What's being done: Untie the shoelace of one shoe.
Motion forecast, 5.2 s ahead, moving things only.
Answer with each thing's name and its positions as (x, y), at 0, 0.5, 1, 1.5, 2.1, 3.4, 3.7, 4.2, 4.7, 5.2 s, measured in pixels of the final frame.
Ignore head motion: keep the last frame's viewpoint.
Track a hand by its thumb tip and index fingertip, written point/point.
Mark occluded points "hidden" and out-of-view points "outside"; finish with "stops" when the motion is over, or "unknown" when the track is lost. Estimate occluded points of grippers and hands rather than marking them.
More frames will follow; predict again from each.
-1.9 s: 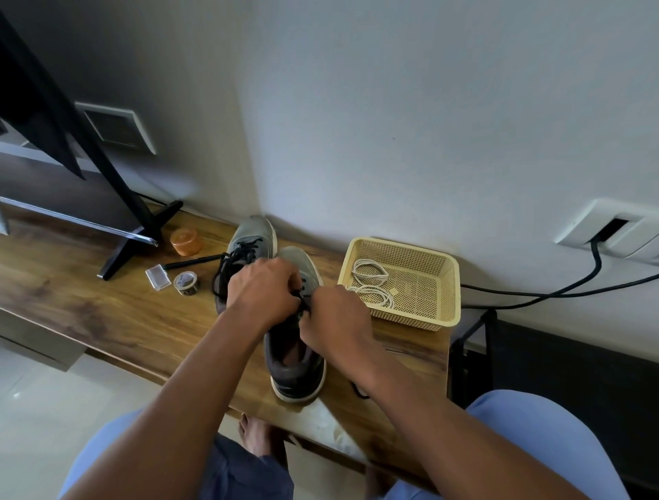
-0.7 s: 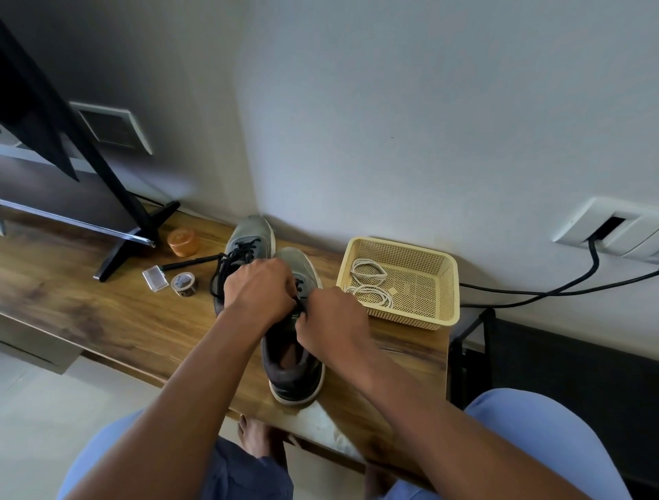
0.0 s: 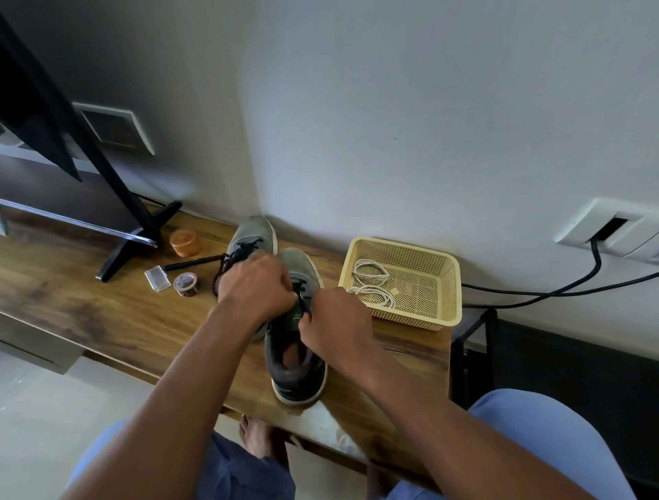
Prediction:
black shoelace: (300, 294) (303, 300) (282, 287) (303, 299) (302, 299) (289, 282) stops
left hand: (293, 289)/(293, 284) (296, 293)/(298, 290) (250, 267)/(257, 256) (293, 289)/(293, 290) (299, 303)/(302, 294) (277, 294)/(274, 293) (270, 294)/(267, 291) (267, 292)/(267, 289) (268, 293)/(263, 284) (267, 292)/(260, 284)
right hand: (305, 309)/(314, 312) (309, 307)/(315, 313) (305, 310)/(315, 318) (306, 309)/(314, 317) (309, 310)/(316, 318) (302, 294)/(294, 296) (298, 295)/(298, 296) (295, 303)/(295, 296) (306, 273)/(307, 269) (306, 281)/(306, 281)

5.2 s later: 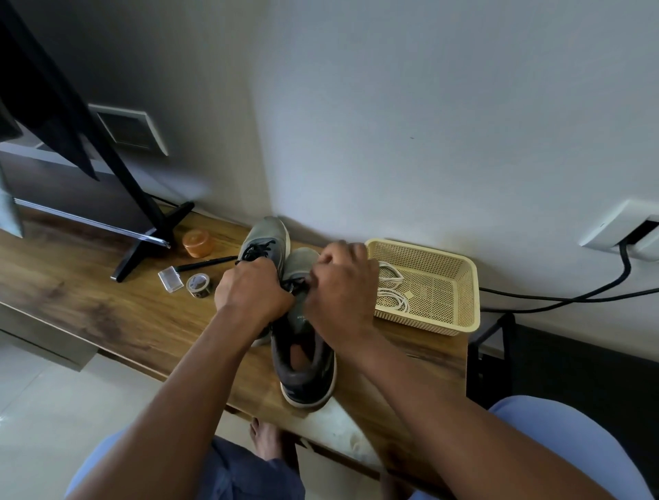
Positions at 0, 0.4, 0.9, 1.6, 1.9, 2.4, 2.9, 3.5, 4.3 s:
black shoelace: (300, 286) (294, 286) (300, 282) (296, 287) (299, 284) (296, 290) (313, 286) (333, 288) (317, 289)
left hand: (280, 295)/(273, 287) (279, 296)/(274, 291) (280, 296)/(275, 292) (284, 296)/(279, 292) (280, 295)/(276, 288) (283, 296)/(280, 294) (280, 298)/(275, 296) (301, 289)/(313, 283) (280, 270)/(286, 262)
right hand: (319, 284)/(319, 284) (302, 303)/(305, 298) (319, 282)/(318, 272) (308, 303)/(310, 297) (319, 286)/(317, 288) (306, 310)/(306, 309) (332, 251)/(331, 258) (347, 339)/(362, 344) (328, 324)/(331, 324)

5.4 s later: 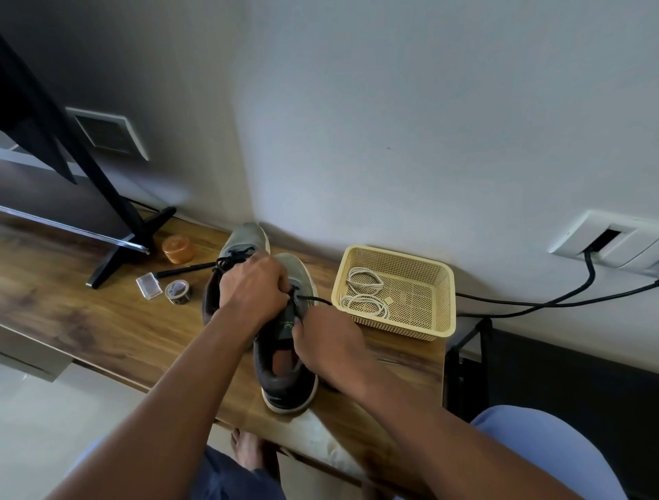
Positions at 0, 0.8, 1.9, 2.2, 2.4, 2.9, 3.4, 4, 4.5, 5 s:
black shoelace: (298, 295) (288, 292) (285, 293) (282, 293) (293, 297) (286, 289) (291, 293) (280, 290) (280, 288) (277, 280)
left hand: (286, 289)/(287, 286) (266, 273)/(266, 277) (267, 273)/(266, 278) (264, 270)/(267, 266) (287, 299)/(285, 293) (279, 275)/(282, 263) (293, 293)/(301, 276) (264, 267)/(261, 272) (256, 271)/(256, 259) (267, 305)/(262, 303)
right hand: (297, 315)/(305, 326) (301, 326)/(307, 335) (301, 328)/(306, 331) (300, 329)/(303, 334) (301, 325)/(305, 331) (303, 326)/(306, 330) (303, 326)/(306, 329) (302, 325)/(305, 329) (287, 315)/(306, 321) (291, 310)/(282, 304)

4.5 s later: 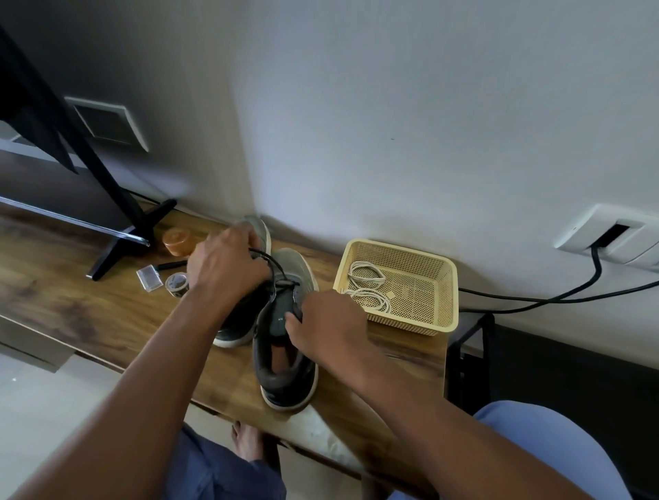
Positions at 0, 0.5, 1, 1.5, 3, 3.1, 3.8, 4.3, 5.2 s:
left hand: (256, 261)/(256, 249) (266, 296)/(262, 294) (270, 291)/(260, 290) (263, 289)/(262, 283) (260, 289)/(263, 290) (261, 291)/(265, 291) (263, 288)/(262, 287) stops
right hand: (287, 306)/(306, 313) (291, 302)/(282, 296) (291, 299)/(283, 299) (298, 276)/(292, 274) (288, 292)/(292, 284) (289, 300)/(291, 291) (289, 299)/(293, 293) (296, 286)/(296, 279) (296, 287)/(300, 285)

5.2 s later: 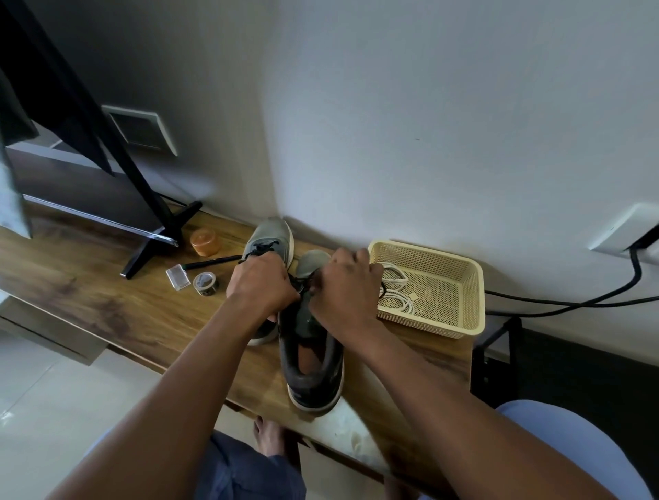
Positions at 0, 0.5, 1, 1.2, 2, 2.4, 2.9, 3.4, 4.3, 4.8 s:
black shoelace: (305, 282) (309, 277) (307, 279) (305, 282) (331, 287) (337, 277) (335, 287) (336, 284) (332, 288) (315, 287)
left hand: (292, 290)/(284, 287) (289, 293)/(278, 287) (293, 291)/(285, 290) (287, 292)/(279, 289) (307, 287)/(314, 278) (305, 285)/(306, 280) (302, 279)/(303, 277) (316, 289)/(332, 284) (304, 280)/(310, 283) (270, 271)/(273, 264)
right hand: (321, 288)/(324, 287) (328, 271)/(327, 259) (319, 300)/(316, 298) (321, 290)/(319, 290) (353, 309)/(351, 318) (318, 325)/(340, 332) (331, 330)/(330, 330) (332, 326)/(333, 329) (331, 325)/(332, 324) (327, 326)/(327, 325)

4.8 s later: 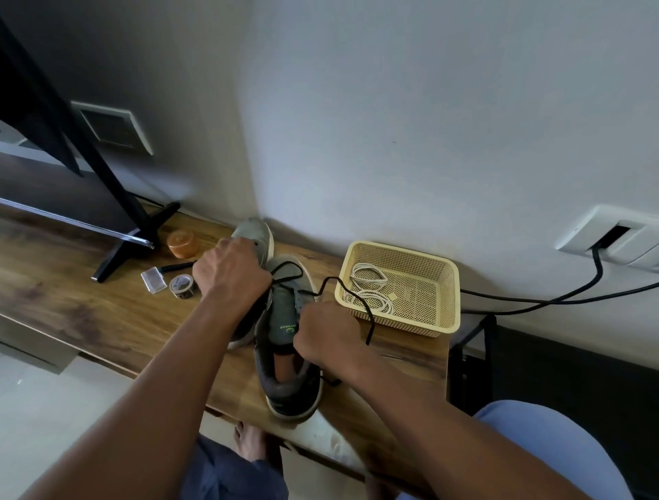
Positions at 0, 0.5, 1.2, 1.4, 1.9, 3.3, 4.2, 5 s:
black shoelace: (295, 287) (306, 290) (298, 284) (298, 282) (301, 281) (283, 274) (282, 268) (289, 273)
left hand: (250, 271)/(253, 263) (287, 279)/(286, 281) (294, 285)/(295, 279) (287, 274)/(286, 274) (290, 276)/(302, 268) (258, 251)/(269, 240) (251, 239)/(252, 237) (275, 251)/(268, 254)

